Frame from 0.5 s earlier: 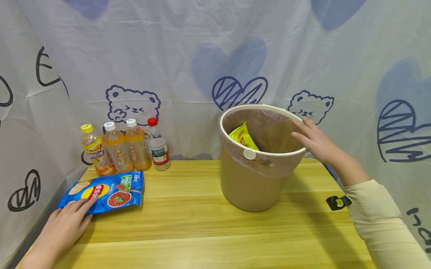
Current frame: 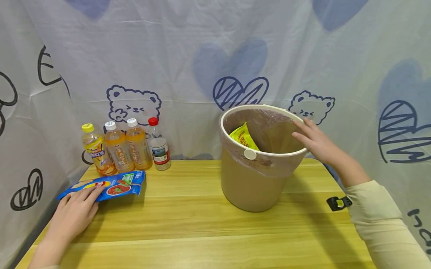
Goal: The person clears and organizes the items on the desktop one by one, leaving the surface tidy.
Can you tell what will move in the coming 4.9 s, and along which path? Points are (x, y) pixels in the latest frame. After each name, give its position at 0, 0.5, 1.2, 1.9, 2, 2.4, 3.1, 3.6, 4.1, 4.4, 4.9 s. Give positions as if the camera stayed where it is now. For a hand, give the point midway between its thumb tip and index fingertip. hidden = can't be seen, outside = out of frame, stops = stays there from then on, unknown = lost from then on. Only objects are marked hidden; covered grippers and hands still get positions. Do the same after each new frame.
blue potato chip bag: (104, 186) (105, 181) (115, 172) (124, 160) (124, 158) (129, 147) (143, 125) (160, 111) (179, 104) (194, 104) (209, 111)
left hand: (106, 192) (114, 181) (119, 170) (124, 159) (125, 157) (127, 147) (140, 127) (155, 112) (176, 107) (193, 111) (210, 118)

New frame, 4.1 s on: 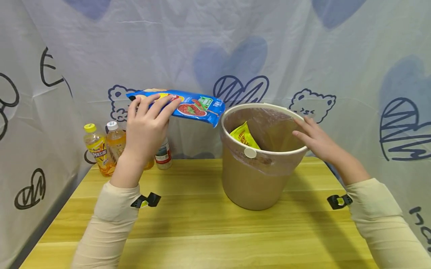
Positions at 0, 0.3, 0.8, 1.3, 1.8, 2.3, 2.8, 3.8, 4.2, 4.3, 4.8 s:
blue potato chip bag: (178, 104) (194, 104) (209, 110) (219, 112) (227, 116) (232, 119) (237, 120) (245, 140) stops
left hand: (176, 107) (193, 110) (210, 117) (221, 122) (226, 126) (231, 128) (236, 131) (225, 132) (220, 136) (218, 137) (204, 139)

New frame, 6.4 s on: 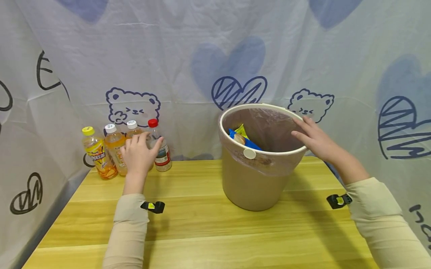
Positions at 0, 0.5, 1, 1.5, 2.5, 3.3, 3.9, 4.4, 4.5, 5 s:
clear bottle with red cap: (160, 149) (160, 149) (160, 149) (161, 148) (163, 150) (169, 152) (177, 152) (183, 146) (185, 145) (183, 137)
left hand: (158, 136) (156, 135) (156, 132) (156, 132) (161, 137) (169, 141) (176, 139) (180, 135) (180, 134) (174, 127)

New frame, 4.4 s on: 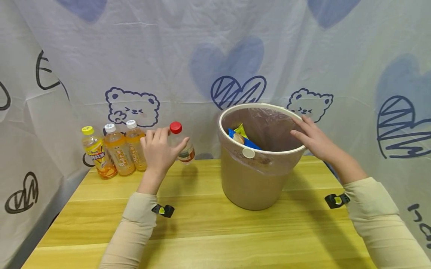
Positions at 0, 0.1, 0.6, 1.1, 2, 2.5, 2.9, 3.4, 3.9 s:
clear bottle with red cap: (182, 145) (183, 144) (182, 135) (180, 121) (185, 103) (201, 107) (216, 114) (226, 118) (233, 122)
left hand: (180, 135) (180, 133) (174, 127) (168, 113) (172, 102) (188, 106) (202, 115) (213, 120) (219, 121)

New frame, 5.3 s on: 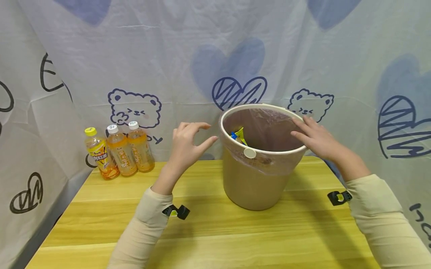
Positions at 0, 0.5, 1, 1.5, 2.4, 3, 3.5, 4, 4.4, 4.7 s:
left hand: (212, 133) (200, 142) (180, 148) (158, 147) (138, 141) (138, 137) (140, 137) (142, 138) (144, 138) (146, 139)

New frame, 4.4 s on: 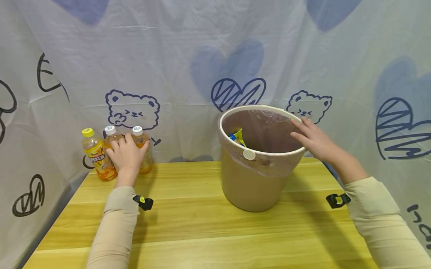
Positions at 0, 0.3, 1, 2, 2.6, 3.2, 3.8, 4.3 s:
orange drink bottle with white cap: (144, 154) (146, 155) (150, 157) (171, 149) (184, 138) (182, 127) (176, 110) (189, 108)
left hand: (142, 140) (144, 141) (151, 141) (168, 135) (174, 128) (171, 120) (167, 115) (173, 111)

